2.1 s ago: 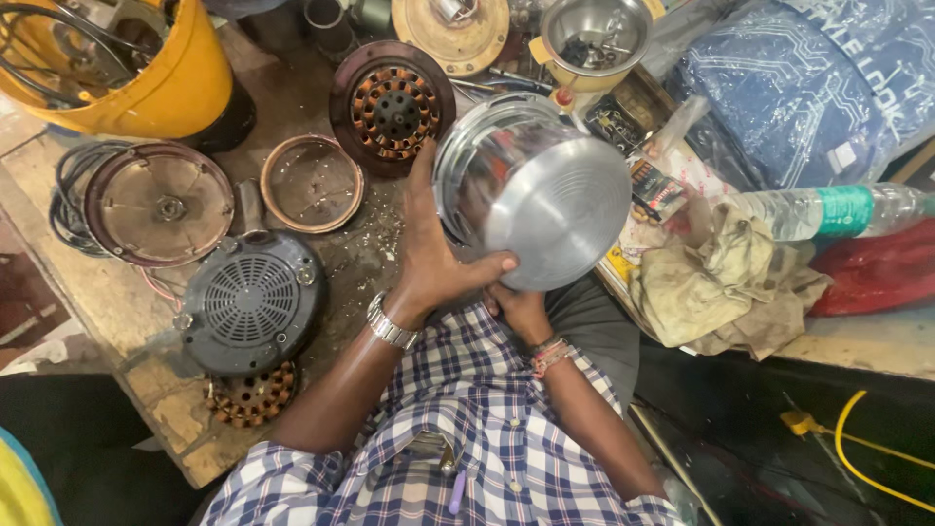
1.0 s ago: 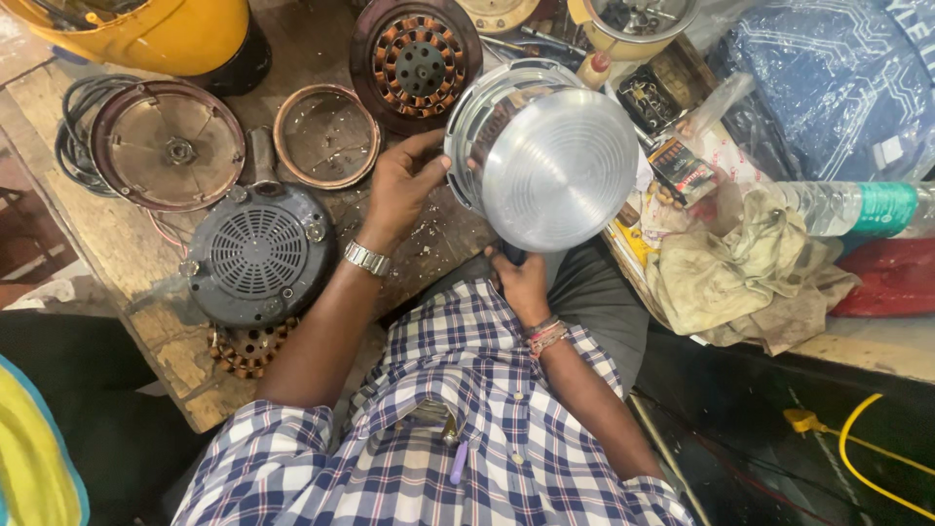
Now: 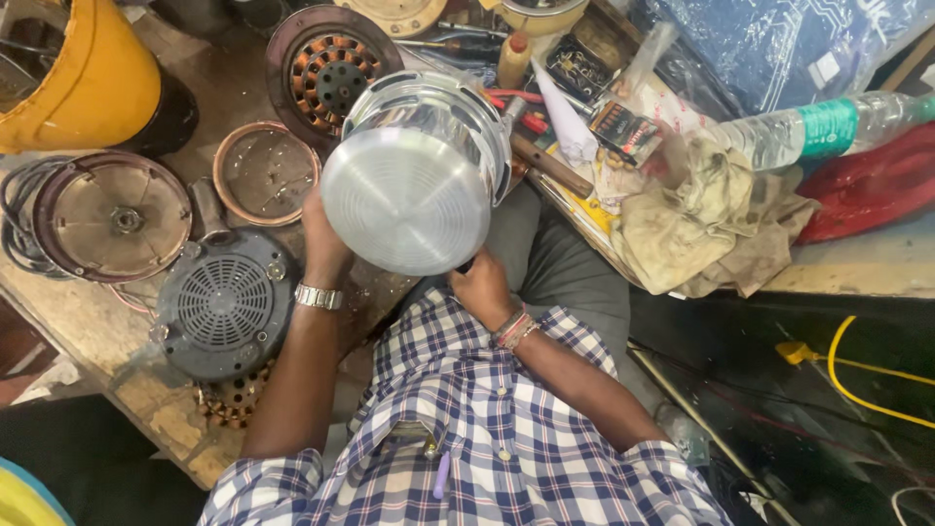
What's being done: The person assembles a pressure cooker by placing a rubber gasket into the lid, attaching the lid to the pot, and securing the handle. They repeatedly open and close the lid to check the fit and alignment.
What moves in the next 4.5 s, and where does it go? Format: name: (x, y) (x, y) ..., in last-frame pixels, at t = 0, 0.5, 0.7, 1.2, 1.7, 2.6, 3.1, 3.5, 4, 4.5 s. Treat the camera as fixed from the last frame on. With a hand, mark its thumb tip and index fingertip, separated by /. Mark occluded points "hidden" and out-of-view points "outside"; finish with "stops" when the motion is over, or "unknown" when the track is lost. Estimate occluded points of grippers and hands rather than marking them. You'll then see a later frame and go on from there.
steel pressure cooker pot: (412, 184) (407, 193) (399, 196) (382, 198) (377, 192) (386, 201) (377, 202) (377, 207) (392, 204) (399, 210)
steel pressure cooker lid: (435, 88) (429, 95) (420, 97) (400, 105) (393, 99) (396, 105) (391, 107) (384, 112) stops
wooden-handled hammer: (546, 161) (546, 161) (546, 161) (517, 147) (531, 251) (486, 275) (535, 163) (530, 170) (510, 178) (512, 177)
left hand: (370, 194)/(364, 173) (342, 210)/(326, 89) (339, 211)/(320, 91) (323, 204)/(308, 108) (320, 200)/(302, 106) (336, 210)/(309, 107) (318, 214)/(293, 115) (321, 220)/(301, 120) (350, 220)/(305, 117) (362, 226)/(313, 118)
right hand: (449, 263)/(460, 247) (444, 271)/(457, 251) (447, 271)/(450, 244) (533, 171)/(533, 146) (537, 239)/(523, 235) (487, 263)/(481, 270) (536, 194)/(545, 150) (487, 242)/(486, 227) (502, 233)/(524, 214) (511, 208)/(527, 188)

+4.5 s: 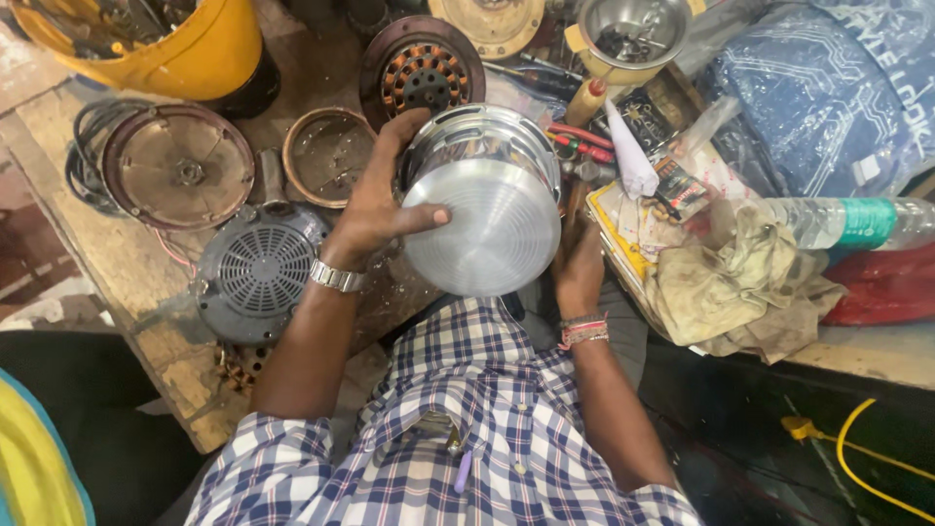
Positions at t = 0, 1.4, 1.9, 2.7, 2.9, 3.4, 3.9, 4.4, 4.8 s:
steel pressure cooker pot: (481, 212) (563, 216) (560, 221) (477, 212) (481, 213) (488, 204) (481, 200) (477, 229) (492, 184)
steel pressure cooker lid: (485, 117) (532, 123) (533, 130) (543, 198) (524, 192) (493, 187) (484, 185) (490, 184) (530, 158)
wooden-handled hammer: (573, 205) hidden hidden (615, 198) stops
left hand: (446, 219)/(420, 112) (567, 232)/(482, 109) (564, 232)/(485, 111) (422, 224)/(464, 214) (436, 255)/(490, 266) (497, 270)/(519, 313) (496, 275)/(521, 320) (479, 287)/(503, 317) (534, 250)/(504, 199)
right hand: (562, 233)/(582, 217) (518, 253)/(521, 240) (545, 253)/(521, 242) (529, 307)/(559, 273) (531, 307)/(570, 269) (518, 299)/(551, 266) (521, 299)/(553, 268) (495, 387)/(496, 329) (515, 252)/(515, 200)

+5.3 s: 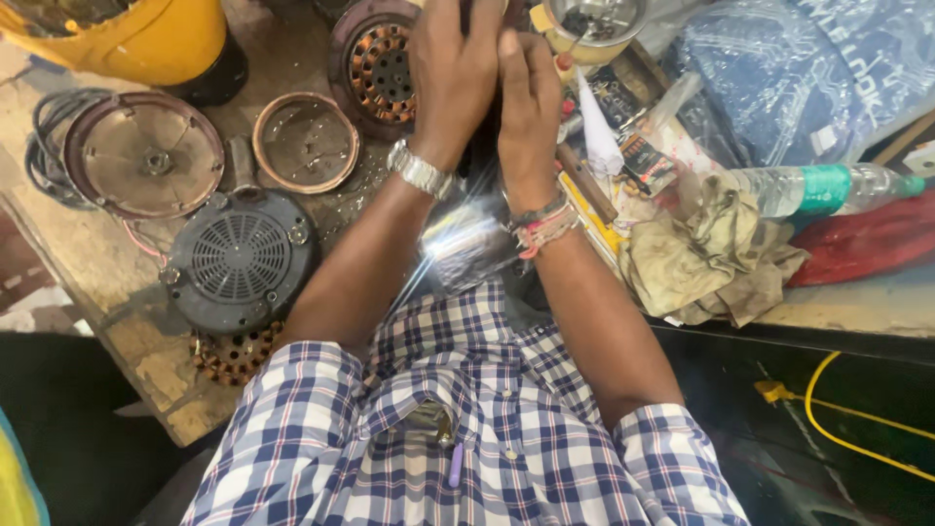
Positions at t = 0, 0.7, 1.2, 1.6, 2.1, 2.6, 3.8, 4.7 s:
steel pressure cooker pot: (467, 237) (426, 199) (430, 199) (429, 205) (428, 213) (437, 184) (418, 196) (421, 201)
steel pressure cooker lid: (510, 219) (488, 181) (477, 163) (474, 168) (470, 176) (510, 157) (496, 161) hidden
amber-handled screwdriver: hidden hidden (389, 160) (473, 210) (489, 123) (511, 136) stops
right hand: (515, 42)/(494, 47) outside/(435, 6) (524, 58)/(532, 42) (470, 249)/(498, 226) (511, 139)/(510, 117) outside outside/(413, 18) outside

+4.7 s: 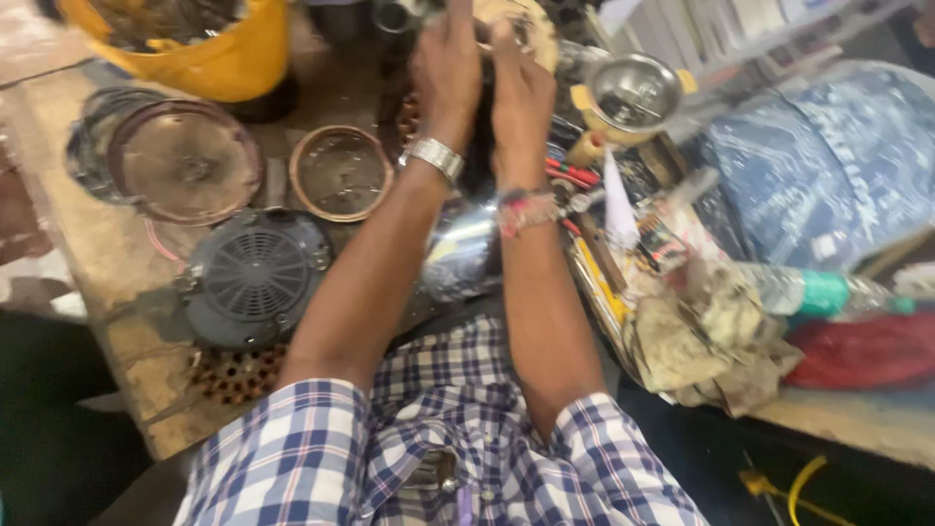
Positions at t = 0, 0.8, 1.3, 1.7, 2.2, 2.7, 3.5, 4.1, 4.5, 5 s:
steel pressure cooker pot: (460, 248) (485, 234) (576, 163) (588, 170) (506, 228) (509, 225) (508, 203) (519, 192) stops
steel pressure cooker lid: hidden hidden (537, 223) (553, 190) (502, 220) (500, 215) (717, 192) (568, 97) (562, 93) (550, 91)
black rubber gasket ring: hidden hidden hidden hidden hidden hidden (717, 194) (568, 99) (562, 95) (550, 93)
left hand: outside/(472, 19) outside/(450, 13) outside/(475, 44) (417, 183)/(436, 230) (465, 335)/(469, 337) (485, 307)/(485, 309) (461, 284)/(447, 305) (498, 178)/(494, 148) (503, 181)/(488, 151) (507, 175)/(481, 142)
right hand: (502, 31)/(485, 64) (483, 52)/(483, 76) (470, 149)/(488, 127) (514, 318)/(509, 288) (525, 361)/(501, 345) (500, 333)/(503, 316) (606, 270)/(613, 277) (523, 220)/(534, 230) (519, 221)/(527, 227) (517, 219)/(529, 223)

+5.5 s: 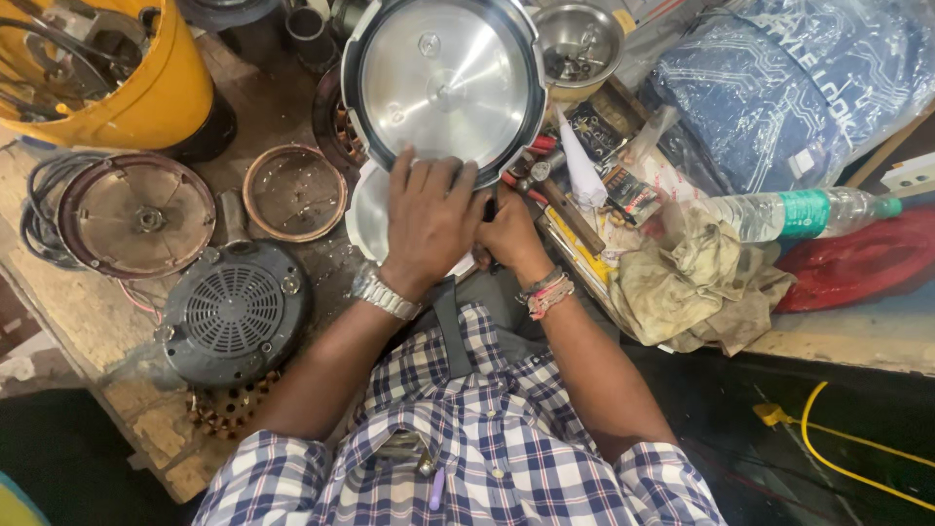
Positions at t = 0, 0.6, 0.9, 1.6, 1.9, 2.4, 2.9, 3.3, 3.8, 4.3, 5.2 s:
steel pressure cooker lid: (443, 85) (443, 87) (437, 87) (455, 74) (449, 76) (444, 77) (444, 79) (444, 79) (442, 80) (456, 71) (430, 91)
black rubber gasket ring: (443, 85) (443, 90) (438, 90) (360, 81) (351, 89) (375, 137) (371, 129) (381, 154) (341, 97) (436, 82) (425, 103)
left hand: (484, 195)/(474, 162) (485, 194)/(482, 160) (487, 175)/(481, 164) (304, 110)/(304, 82) (288, 134)/(272, 90) (286, 148)/(295, 137) (297, 140)/(292, 158) (301, 152)/(305, 186) (220, 163)/(217, 135) (461, 186)/(471, 167) (386, 26)/outside
right hand: (466, 216)/(470, 207) (463, 215)/(469, 218) (462, 214)/(470, 216) (448, 209)/(459, 205) (450, 210)/(462, 196) (449, 211)/(461, 204) (449, 212)/(456, 203) (450, 208)/(458, 195) (447, 211)/(459, 206) (456, 201)/(467, 209) (447, 216)/(457, 194)

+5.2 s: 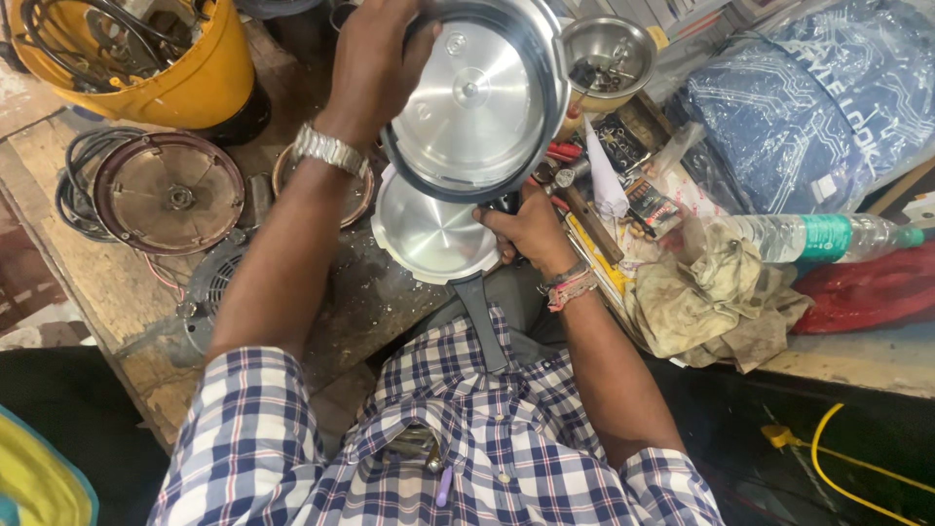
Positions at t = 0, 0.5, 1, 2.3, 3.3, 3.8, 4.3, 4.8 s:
steel pressure cooker lid: (473, 91) (473, 91) (471, 97) (509, 131) (513, 138) (516, 138) (534, 118) (548, 134)
black rubber gasket ring: (467, 102) (469, 101) (471, 100) (511, 135) (515, 142) (519, 142) (540, 119) (565, 139)
right hand: (477, 215)/(487, 194) (478, 217)/(486, 200) (477, 222)/(487, 216) (591, 151)/(570, 143) (568, 186)/(555, 150) (562, 227)/(550, 150) (550, 211)/(564, 140) (572, 203)/(578, 139)

